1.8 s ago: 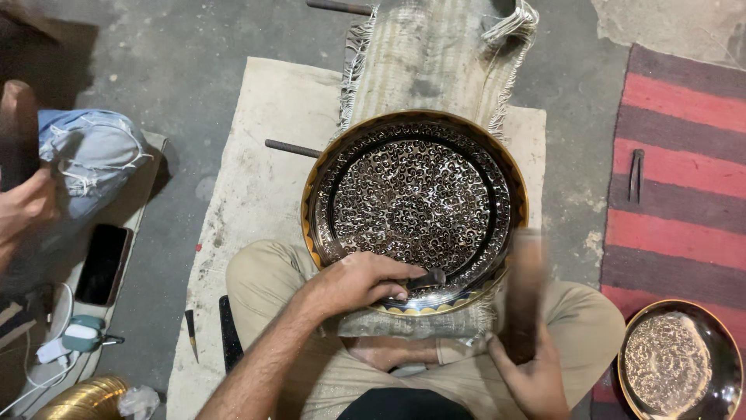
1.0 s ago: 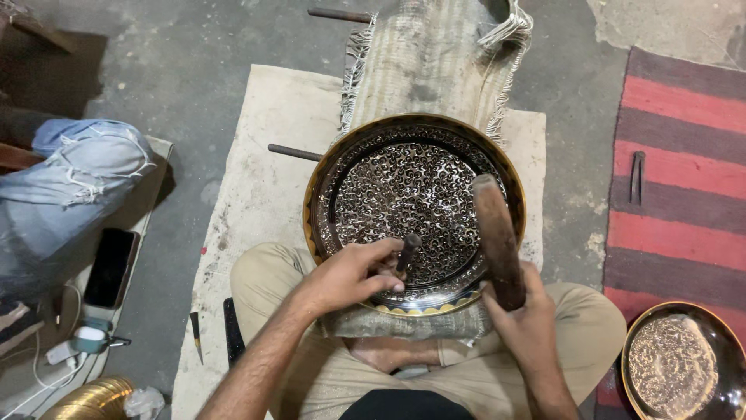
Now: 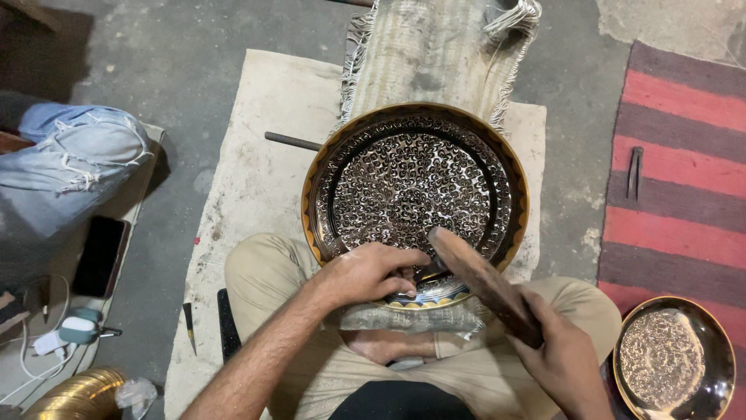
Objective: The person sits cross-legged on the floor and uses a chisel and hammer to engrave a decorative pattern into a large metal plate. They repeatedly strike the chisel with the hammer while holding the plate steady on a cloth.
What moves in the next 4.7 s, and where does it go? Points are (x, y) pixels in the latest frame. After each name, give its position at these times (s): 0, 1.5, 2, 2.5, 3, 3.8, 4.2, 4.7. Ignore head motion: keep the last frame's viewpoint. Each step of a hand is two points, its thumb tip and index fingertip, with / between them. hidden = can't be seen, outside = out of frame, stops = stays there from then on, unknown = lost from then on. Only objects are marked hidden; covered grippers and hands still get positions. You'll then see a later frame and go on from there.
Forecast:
wooden mallet stick: (487, 286) (553, 291) (496, 294) (481, 271) (481, 251) (503, 232) (488, 241) (472, 254)
small metal chisel: (424, 268) (430, 270) (428, 270) (412, 259) (414, 256) (416, 257) stops
left hand: (416, 291)/(429, 261) (414, 291)/(429, 263) (413, 291)/(427, 263) (408, 283)/(410, 250) (411, 281)/(413, 247) stops
right hand: (503, 332)/(526, 292) (500, 328)/(518, 301) (504, 330)/(529, 293) (492, 327)/(515, 274) (496, 301)/(507, 257) (492, 295)/(506, 258) (494, 292)/(515, 254) (497, 302)/(509, 259)

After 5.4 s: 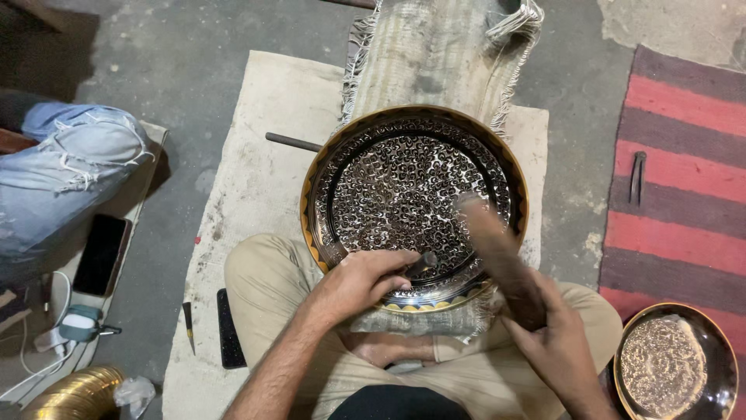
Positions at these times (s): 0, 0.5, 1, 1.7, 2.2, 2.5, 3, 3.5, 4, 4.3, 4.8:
wooden mallet stick: (504, 262) (481, 233) (497, 251) (471, 253) (511, 253) (481, 271) (498, 271) (533, 240) (469, 265) (505, 259) (476, 271)
small metal chisel: (420, 264) (405, 249) (420, 259) (419, 258) (425, 259) (420, 263) (420, 260) (418, 259) stops
left hand: (407, 285)/(418, 257) (406, 277)/(405, 243) (419, 282)/(425, 250) (419, 281)/(422, 252) (418, 281)/(425, 254) (416, 282)/(426, 252) (413, 282)/(422, 250) (414, 279)/(419, 246) (412, 283)/(415, 258) (413, 280)/(418, 249) (411, 282)/(420, 250)
right hand: (507, 318)/(516, 272) (481, 283)/(501, 249) (505, 296)/(528, 272) (504, 294)/(512, 261) (512, 303)/(520, 267) (513, 310)/(520, 278) (533, 332)/(546, 284) (512, 306)/(528, 251) (513, 304)/(524, 258) (506, 305)/(519, 264) (504, 316)/(515, 274)

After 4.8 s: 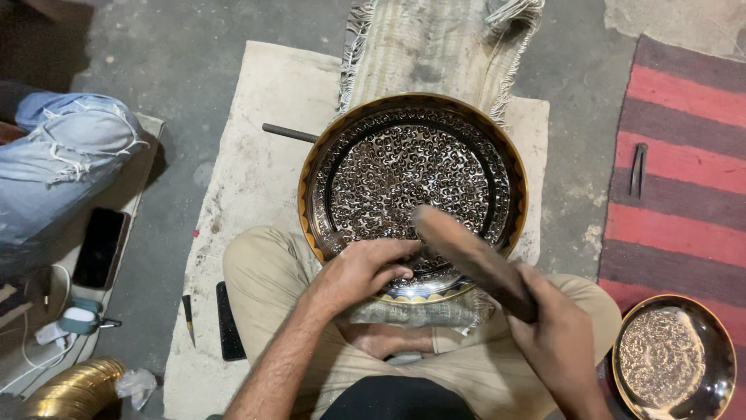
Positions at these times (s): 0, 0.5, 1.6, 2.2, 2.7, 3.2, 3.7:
wooden mallet stick: (476, 262) (493, 269) (505, 249) (480, 268) (480, 248) (495, 257) (484, 262)
right hand: (503, 307)/(514, 266) (522, 326)/(537, 282) (494, 308)/(507, 258) (515, 321)/(526, 273) (485, 298)/(503, 261) (492, 310)/(500, 263) (505, 313)/(522, 267)

